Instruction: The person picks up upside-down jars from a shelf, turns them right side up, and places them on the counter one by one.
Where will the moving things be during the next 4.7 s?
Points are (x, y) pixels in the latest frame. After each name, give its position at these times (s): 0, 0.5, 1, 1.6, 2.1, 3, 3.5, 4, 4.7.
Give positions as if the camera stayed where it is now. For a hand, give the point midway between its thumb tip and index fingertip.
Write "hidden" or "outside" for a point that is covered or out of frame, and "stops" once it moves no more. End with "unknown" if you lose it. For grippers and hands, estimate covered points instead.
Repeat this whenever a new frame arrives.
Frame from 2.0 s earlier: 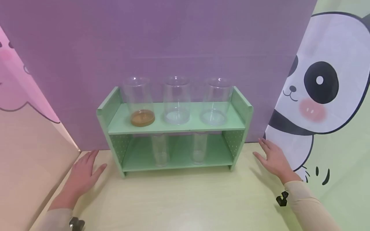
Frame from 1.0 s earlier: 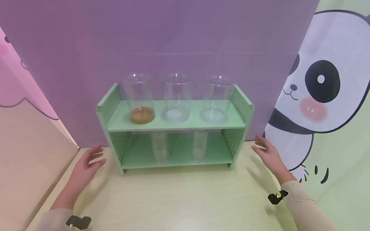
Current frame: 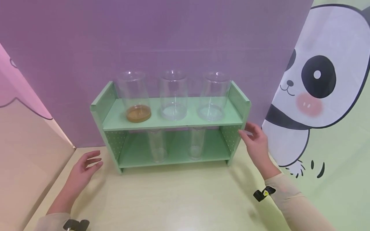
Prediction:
slim clear jar with lid: (157, 145) (157, 145) (157, 145) (157, 145) (157, 145) (157, 145) (157, 144) (157, 147) (163, 159)
left hand: (99, 155) (99, 155) (102, 155) (131, 158) (143, 154) (150, 149) (152, 148) (152, 152) (158, 166)

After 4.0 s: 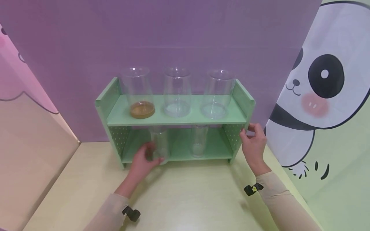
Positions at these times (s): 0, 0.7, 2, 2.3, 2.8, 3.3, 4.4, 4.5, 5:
slim clear jar with lid: (160, 144) (165, 155) (178, 167) (182, 169) (183, 172) (185, 168) (182, 164) stops
left hand: (155, 149) (160, 162) (171, 172) (174, 173) (177, 176) (173, 176) (159, 163) (158, 162) (157, 155)
right hand: (238, 128) (237, 128) (193, 149) (182, 152) (179, 154) (186, 153) (197, 162) (197, 163) (193, 170)

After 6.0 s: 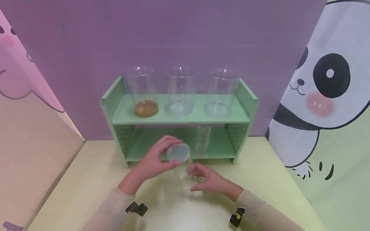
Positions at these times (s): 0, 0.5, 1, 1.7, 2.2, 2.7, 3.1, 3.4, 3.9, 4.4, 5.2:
slim clear jar with lid: (184, 169) (184, 169) (179, 170) (176, 171) (172, 169) (159, 167) (144, 166) (139, 166) (134, 165) stops
left hand: (177, 151) (178, 152) (176, 153) (174, 154) (170, 154) (158, 153) (143, 151) (138, 150) (132, 151) (130, 150) (129, 149)
right hand: (184, 178) (183, 178) (205, 156) (243, 125) (241, 123) stops

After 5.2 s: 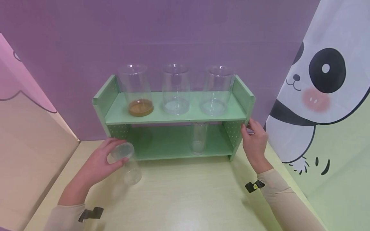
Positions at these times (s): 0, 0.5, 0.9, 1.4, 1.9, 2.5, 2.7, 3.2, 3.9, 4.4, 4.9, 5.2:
slim clear jar with lid: (199, 137) (199, 137) (199, 137) (199, 137) (199, 137) (199, 137) (199, 137) (198, 137) (201, 142) (196, 149) (189, 152) (186, 156)
left hand: (124, 149) (124, 145) (144, 146) (171, 152) (184, 148) (190, 143) (191, 142) (191, 142) (194, 148) (189, 157) (183, 161) (180, 165)

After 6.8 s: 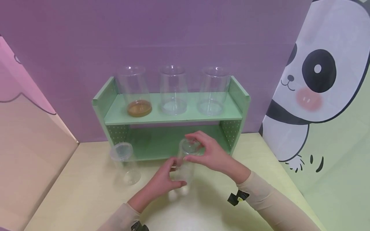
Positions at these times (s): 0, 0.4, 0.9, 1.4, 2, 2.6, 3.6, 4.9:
slim clear jar with lid: (186, 164) (187, 163) (190, 156) (190, 155) (186, 159) (186, 164) (181, 166) (182, 166)
left hand: (180, 169) (180, 171) (171, 164) (167, 155) (169, 146) (177, 146) (179, 149) (101, 117)
right hand: (180, 147) (183, 146) (198, 145) (202, 154) (192, 167) (182, 173) (180, 152) (178, 152)

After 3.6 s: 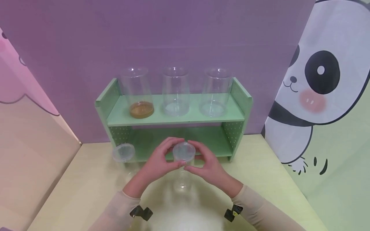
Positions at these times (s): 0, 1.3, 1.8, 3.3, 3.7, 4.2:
slim clear jar with lid: (183, 167) (183, 167) (182, 167) (150, 164) stops
left hand: (181, 151) (103, 119) (104, 113) stops
right hand: (181, 154) (179, 154) (178, 154) (145, 153) stops

